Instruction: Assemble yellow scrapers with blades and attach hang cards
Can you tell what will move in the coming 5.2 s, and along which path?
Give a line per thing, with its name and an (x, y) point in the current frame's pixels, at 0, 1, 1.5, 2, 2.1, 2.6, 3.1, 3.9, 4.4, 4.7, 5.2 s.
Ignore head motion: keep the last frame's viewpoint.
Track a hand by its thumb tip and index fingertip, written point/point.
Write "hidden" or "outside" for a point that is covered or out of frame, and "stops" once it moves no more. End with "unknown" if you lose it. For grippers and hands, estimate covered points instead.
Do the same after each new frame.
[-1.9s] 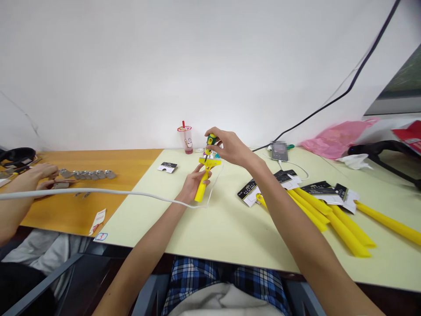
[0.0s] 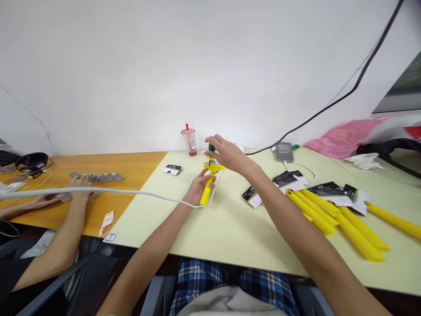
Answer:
left hand: (212, 175)/(210, 167) (204, 167)/(207, 165) (204, 167)/(208, 166) (209, 174)/(202, 168) stops
right hand: (207, 152)/(204, 145) (204, 156)/(199, 151) stops

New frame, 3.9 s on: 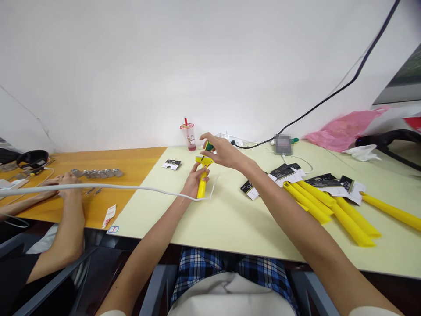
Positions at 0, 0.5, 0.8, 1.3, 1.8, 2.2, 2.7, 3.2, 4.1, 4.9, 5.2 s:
green and yellow screwdriver: (207, 147) (206, 148) (207, 148) (205, 147) (209, 147) (213, 148) (219, 146) (218, 146) (216, 146) (211, 149) (211, 150)
right hand: (204, 152)/(199, 142) (205, 153)/(199, 144) (205, 154)/(198, 145) (204, 152)/(199, 144) (199, 154)/(206, 146) (200, 156)/(210, 150) (209, 145)/(217, 145) (209, 146)/(216, 147) (209, 146)/(212, 145) (209, 151)/(206, 147) (210, 151)/(208, 147)

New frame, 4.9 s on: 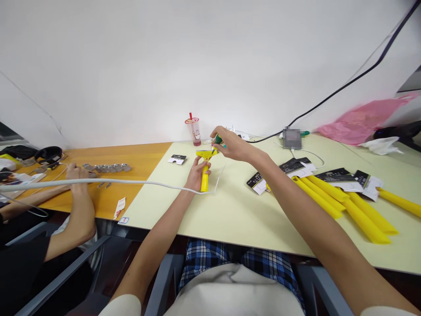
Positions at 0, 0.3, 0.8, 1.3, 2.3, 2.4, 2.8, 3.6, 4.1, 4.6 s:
yellow scraper: (205, 170) (205, 170) (206, 171) (208, 171) (205, 170) (205, 170) (205, 170) (205, 169) (205, 169) (194, 163)
green and yellow screwdriver: (216, 143) (217, 144) (216, 144) (217, 143) (219, 138) (219, 139) (218, 140) (222, 142) (226, 140) (244, 137)
left hand: (209, 161)/(203, 155) (208, 161)/(202, 155) (210, 162)/(204, 156) (211, 162)/(205, 156) (208, 160)/(202, 155) (208, 160)/(202, 155) (208, 160)/(202, 156) (209, 160)/(202, 155) (211, 161)/(202, 157) (195, 157)/(189, 152)
right hand: (215, 145)/(212, 141) (215, 145)/(213, 141) (213, 145)/(211, 143) (214, 147)/(210, 141) (217, 144)/(214, 138) (215, 144)/(215, 138) (215, 144)/(214, 137) (209, 144)/(219, 140) (212, 140)/(227, 141) (238, 142)/(246, 147)

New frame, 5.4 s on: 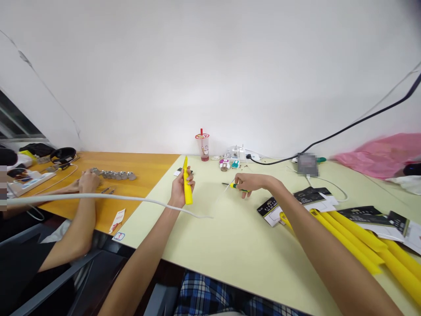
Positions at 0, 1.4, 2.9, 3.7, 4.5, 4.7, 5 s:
yellow scraper: (187, 181) (177, 182) (213, 120) (195, 114) (201, 119) (203, 119) (210, 119)
green and yellow screwdriver: (237, 186) hidden (234, 200) stops
black and white hang card: (178, 172) (180, 167) (239, 130) (223, 175) (225, 127) (227, 127) (229, 126)
left hand: (185, 169)/(187, 166) (173, 169)/(177, 172) (208, 108)/(212, 109) (188, 100)/(194, 101) (196, 101)/(200, 110) (199, 105)/(203, 112) (209, 105)/(211, 109)
right hand: (238, 193)/(236, 187) (189, 174)/(190, 169) (235, 137)/(236, 144) (225, 188)/(225, 179) (227, 137)/(226, 138) (229, 136)/(226, 136) (232, 131)/(223, 131)

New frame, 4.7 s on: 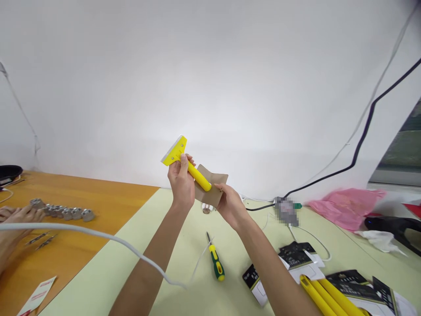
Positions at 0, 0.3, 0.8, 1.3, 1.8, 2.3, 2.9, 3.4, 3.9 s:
yellow scraper: (187, 166) (194, 166) (199, 168) (201, 172) (216, 161) (210, 166) (223, 159) (223, 158) (216, 161)
black and white hang card: (212, 186) (213, 185) (207, 189) (201, 193) (210, 178) (207, 182) (219, 173) (219, 172) (216, 165)
left hand: (185, 152)/(188, 157) (195, 154)/(197, 156) (204, 157)/(206, 157) (204, 159)/(208, 158) (208, 170)/(208, 168) (203, 164)/(202, 167) (205, 171)/(207, 160) (219, 178)/(215, 164) (216, 166)/(213, 163)
right hand: (214, 184)/(211, 181) (216, 179)/(207, 176) (197, 197)/(196, 191) (198, 201)/(201, 199) (206, 188)/(207, 184) (206, 191)/(205, 185) (216, 180)/(215, 181) (214, 185)/(217, 176) (215, 182)/(219, 173)

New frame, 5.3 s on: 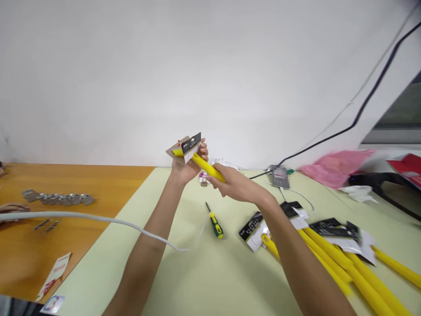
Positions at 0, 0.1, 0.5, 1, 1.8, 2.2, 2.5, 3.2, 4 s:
yellow scraper: (199, 162) (212, 170) (267, 229) (267, 249) (258, 252) (260, 251) (256, 254) (257, 257) (243, 250)
black and white hang card: (189, 147) (194, 156) (246, 215) (252, 229) (252, 227) (242, 233) (238, 230) (242, 231) (232, 227)
left hand: (192, 138)/(202, 136) (197, 141)/(209, 143) (214, 184)/(214, 186) (220, 289)/(218, 268) (233, 230)/(227, 219) (215, 230)/(240, 234) (250, 260)/(246, 233) (245, 231)/(240, 222) (216, 220)/(223, 211)
right hand: (206, 177)/(212, 180) (217, 183)/(224, 185) (271, 243)/(273, 243) (263, 265)/(260, 251) (255, 261)/(253, 245) (262, 259)/(253, 237) (259, 261)/(249, 240) (268, 277)/(256, 253) (253, 272)/(242, 241)

